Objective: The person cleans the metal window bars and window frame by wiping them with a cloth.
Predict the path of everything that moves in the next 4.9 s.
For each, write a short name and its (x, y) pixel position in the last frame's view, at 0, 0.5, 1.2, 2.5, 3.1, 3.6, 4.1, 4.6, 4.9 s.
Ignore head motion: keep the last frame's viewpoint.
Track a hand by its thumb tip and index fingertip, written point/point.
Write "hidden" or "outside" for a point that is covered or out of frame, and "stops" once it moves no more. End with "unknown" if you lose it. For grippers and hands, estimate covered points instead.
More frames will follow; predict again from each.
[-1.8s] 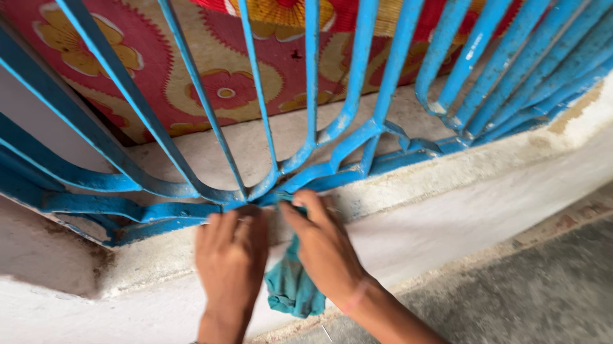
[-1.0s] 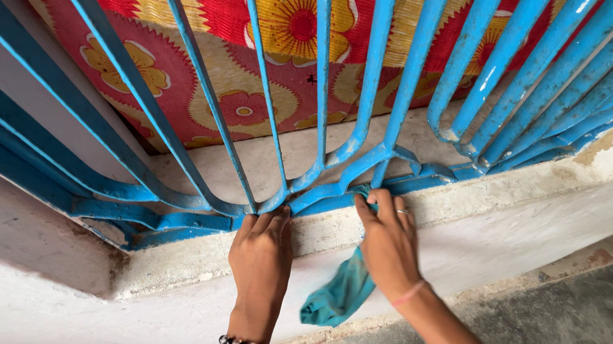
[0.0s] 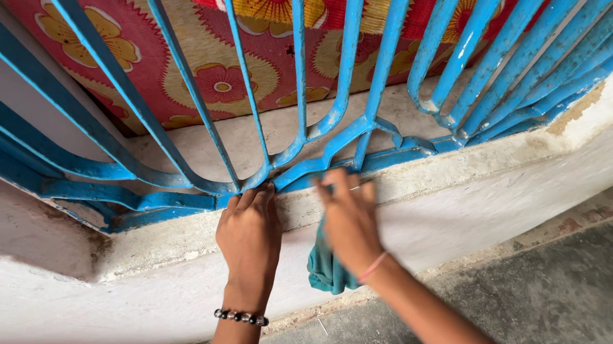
teal cleaning cloth: (329, 262) (321, 267) (321, 264) (316, 267) (321, 259) (325, 260) (357, 256) (365, 250) (385, 234)
left hand: (270, 195)/(270, 188) (268, 195)/(270, 189) (270, 198)/(272, 185) (268, 197)/(269, 187) (266, 197)/(269, 188) (268, 195)/(270, 189) (301, 201)/(299, 178) (334, 189)/(335, 186) (336, 189)/(338, 185)
right hand: (328, 200)/(310, 179) (328, 207)/(307, 181) (347, 198)/(341, 167) (317, 200)/(307, 183) (338, 198)/(327, 178) (353, 205)/(341, 182) (368, 191)/(363, 168) (380, 176)/(378, 159) (413, 171)/(405, 153)

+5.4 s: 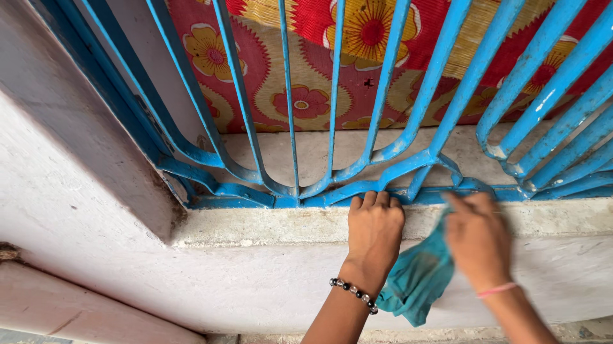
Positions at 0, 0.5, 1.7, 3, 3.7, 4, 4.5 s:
teal cleaning cloth: (419, 272) (417, 281) (423, 280) (440, 300) (468, 271) (452, 281) (454, 297)
left hand: (388, 217)/(391, 211) (391, 218)/(393, 212) (410, 236)/(405, 213) (425, 237)/(422, 233) (387, 241)/(387, 221) (401, 232)/(404, 199) (397, 235)/(397, 197)
right hand: (453, 214)/(446, 194) (438, 215)/(438, 197) (422, 227)/(421, 214) (446, 244)/(436, 233) (511, 244)/(517, 215) (431, 247)/(423, 210) (442, 236)/(436, 204)

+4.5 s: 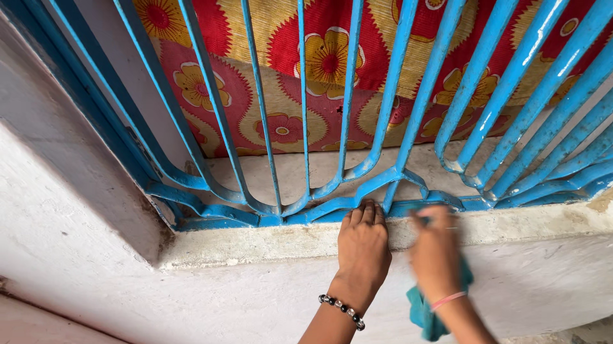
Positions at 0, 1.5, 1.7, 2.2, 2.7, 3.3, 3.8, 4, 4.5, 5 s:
teal cleaning cloth: (431, 294) (443, 271) (448, 272) (441, 273) (447, 276) (471, 290) (492, 277) (509, 281) (538, 263) (558, 286)
left hand: (375, 239)/(373, 204) (422, 228)/(413, 202) (432, 231)/(425, 212) (427, 228)/(421, 207) (424, 229)/(418, 205) (420, 231)/(416, 215) (427, 246)/(421, 224) (461, 242)/(460, 214) (463, 225)/(455, 200) (464, 228)/(459, 208)
right hand: (417, 238)/(409, 208) (466, 216)/(461, 192) (456, 211)/(449, 193) (454, 216)/(446, 193) (466, 220)/(460, 196) (484, 229)/(480, 205) (527, 232)/(516, 214) (521, 223)/(517, 205) (574, 206)/(569, 186) (514, 231)/(505, 209)

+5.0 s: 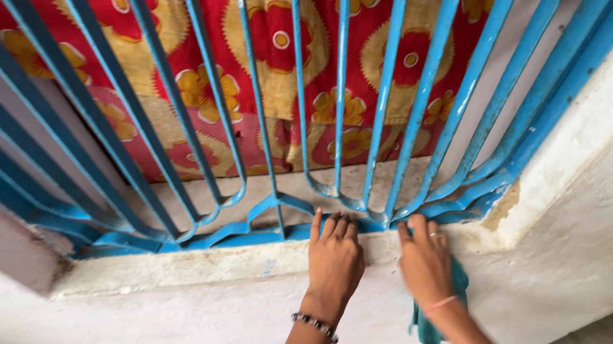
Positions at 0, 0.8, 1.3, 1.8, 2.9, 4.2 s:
teal cleaning cloth: (443, 298) (495, 279) (450, 284) (458, 294) (508, 288) (559, 192)
left hand: (353, 243)/(351, 224) (351, 239)/(350, 220) (353, 240)/(351, 218) (363, 241)/(360, 229) (489, 298)/(477, 260) (514, 197)/(488, 192)
right hand: (409, 245)/(401, 224) (494, 217)/(495, 187) (445, 232)/(444, 213) (441, 248)/(431, 236) (530, 281)/(535, 263) (572, 92)/outside

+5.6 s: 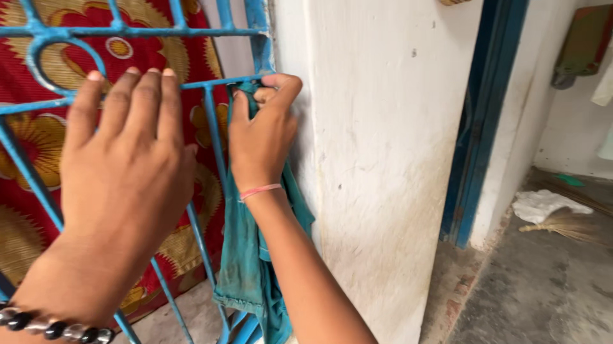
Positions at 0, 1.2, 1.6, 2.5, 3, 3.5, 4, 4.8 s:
teal cleaning cloth: (255, 244) (272, 263) (275, 275) (300, 309) (298, 314) (288, 325) (303, 297) (293, 314)
left hand: (187, 142)/(165, 64) (176, 143)/(150, 61) (174, 149)/(146, 59) (179, 160)/(150, 69) (198, 159)/(172, 80) (200, 164)/(174, 85) (207, 162)/(181, 77) (210, 165)/(181, 78)
right hand: (240, 91)/(267, 80) (261, 191)/(274, 185) (291, 257)/(302, 255) (280, 256)/(290, 255) (313, 288)/(315, 285) (300, 293)/(283, 278) (307, 266)/(318, 246) (295, 276)/(292, 275)

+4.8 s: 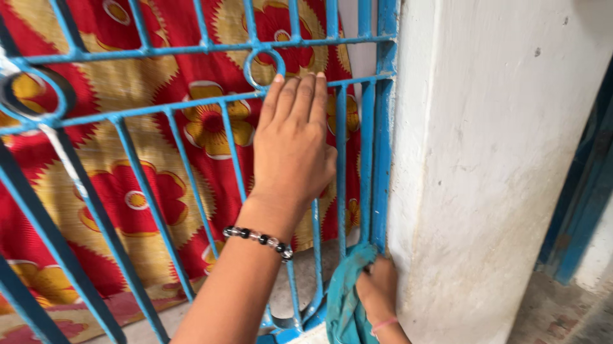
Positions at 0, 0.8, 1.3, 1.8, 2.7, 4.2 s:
teal cleaning cloth: (350, 296) (345, 199) (356, 188) (362, 232) (376, 197) (384, 215)
left hand: (320, 143)/(318, 72) (306, 144)/(308, 77) (347, 144)/(344, 116) (378, 149)/(362, 131) (368, 102)/(350, 70) (391, 115)/(385, 119)
right hand: (356, 262)/(353, 261) (366, 115)/(366, 101) (368, 109)/(366, 81) (366, 169)/(362, 155) (377, 95)/(375, 82) (373, 117)/(366, 108)

